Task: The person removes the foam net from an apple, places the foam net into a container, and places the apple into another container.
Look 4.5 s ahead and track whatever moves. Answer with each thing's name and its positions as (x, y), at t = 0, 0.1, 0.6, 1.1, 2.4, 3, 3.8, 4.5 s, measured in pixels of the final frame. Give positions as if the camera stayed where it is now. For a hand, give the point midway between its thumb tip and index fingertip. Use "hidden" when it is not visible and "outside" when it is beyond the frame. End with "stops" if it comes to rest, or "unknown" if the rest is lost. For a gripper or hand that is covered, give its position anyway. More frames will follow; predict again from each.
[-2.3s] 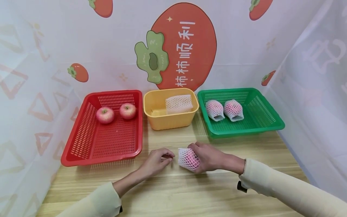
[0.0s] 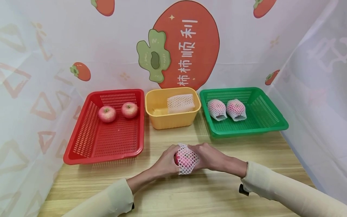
red apple: (183, 159) (183, 158) (180, 156) (175, 156) (167, 153) (153, 135) (121, 113) (106, 122)
white foam net: (187, 159) (187, 159) (186, 156) (187, 154) (187, 109) (182, 100) (176, 105) (180, 104)
left hand: (179, 161) (179, 160) (178, 158) (177, 157) (169, 153) (155, 134) (121, 111) (107, 121)
right hand: (184, 160) (185, 159) (188, 155) (193, 152) (193, 107) (186, 97) (180, 101) (185, 100)

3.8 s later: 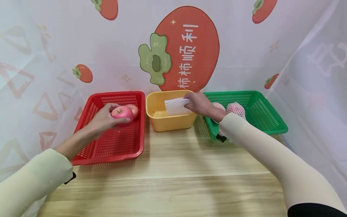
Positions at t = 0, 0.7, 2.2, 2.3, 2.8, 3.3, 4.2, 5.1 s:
red apple: (123, 115) (108, 123) hidden (105, 128) stops
red apple: (218, 108) (218, 108) (218, 108) (218, 108) (218, 108) (214, 109) (214, 109) (217, 97)
white foam net: (219, 108) (219, 108) (219, 108) (219, 108) (219, 108) (211, 111) (211, 110) (211, 98)
left hand: (122, 113) (108, 122) unknown
right hand: (181, 103) (186, 102) (216, 101) (217, 102) (217, 111) (213, 114) (212, 109) (218, 98)

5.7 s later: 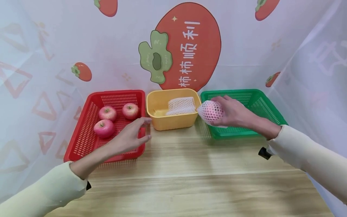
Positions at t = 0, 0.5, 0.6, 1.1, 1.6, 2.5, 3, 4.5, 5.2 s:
red apple: (212, 112) (203, 130) (203, 134) (201, 148) (198, 155) (194, 159) (194, 160) (183, 157) (177, 156)
white foam net: (210, 113) (201, 131) (200, 135) (199, 149) (196, 156) (192, 160) (192, 160) (192, 158) (192, 146)
left hand: (148, 129) (157, 137) (159, 139) (168, 152) (174, 158) (184, 158) (187, 161) (184, 159) (179, 158)
right hand: (209, 113) (201, 132) (199, 136) (197, 149) (195, 157) (192, 161) (191, 161) (195, 157) (198, 141)

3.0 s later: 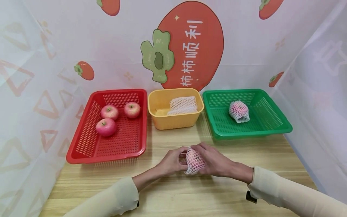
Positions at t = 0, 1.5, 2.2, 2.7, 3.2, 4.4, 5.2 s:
red apple: (195, 160) (184, 157) (178, 156) (171, 155) (158, 141) (130, 118) (131, 125)
white foam net: (194, 160) (193, 158) (194, 146) (189, 125) (176, 103) (179, 104) (181, 101)
left hand: (188, 160) (185, 159) (180, 158) (173, 155) (160, 141) (128, 116) (131, 123)
right hand: (192, 161) (196, 157) (200, 141) (193, 124) (181, 101) (178, 99) (193, 85)

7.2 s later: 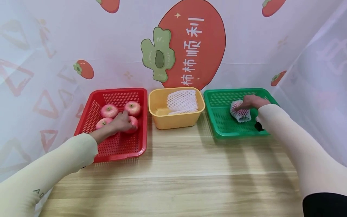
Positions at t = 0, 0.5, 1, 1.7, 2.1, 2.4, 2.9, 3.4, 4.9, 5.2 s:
red apple: (239, 109) (239, 108) (238, 108) (239, 102) (236, 102) (232, 107) (224, 121) (214, 141) (196, 170) (195, 172)
white foam net: (240, 112) (240, 110) (241, 110) (241, 105) (237, 103) (233, 108) (226, 123) (214, 144) (194, 171) (193, 173)
left hand: (129, 122) (129, 119) (129, 115) (130, 112) (132, 113) (135, 116) (143, 125) (155, 139) (179, 167) (179, 169)
right hand: (239, 108) (238, 110) (236, 109) (238, 104) (233, 103) (229, 108) (219, 122) (208, 141) (193, 167) (193, 169)

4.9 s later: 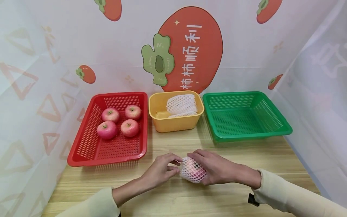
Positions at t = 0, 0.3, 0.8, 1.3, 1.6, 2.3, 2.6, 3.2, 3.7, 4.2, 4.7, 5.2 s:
red apple: (195, 170) (194, 172) (193, 172) (187, 170) (186, 169) (175, 165) (172, 164) (166, 160) (150, 146) (131, 137) (133, 139) (133, 142)
white foam net: (192, 170) (192, 172) (191, 172) (190, 171) (190, 170) (189, 160) (189, 152) (185, 123) (173, 105) (164, 100) (162, 104) (162, 108)
left hand: (179, 168) (178, 170) (181, 173) (184, 172) (184, 171) (177, 166) (174, 165) (168, 162) (152, 145) (131, 135) (132, 138) (132, 142)
right hand: (192, 169) (192, 171) (191, 171) (186, 169) (187, 168) (195, 157) (195, 148) (188, 121) (176, 102) (169, 98) (163, 98) (157, 97)

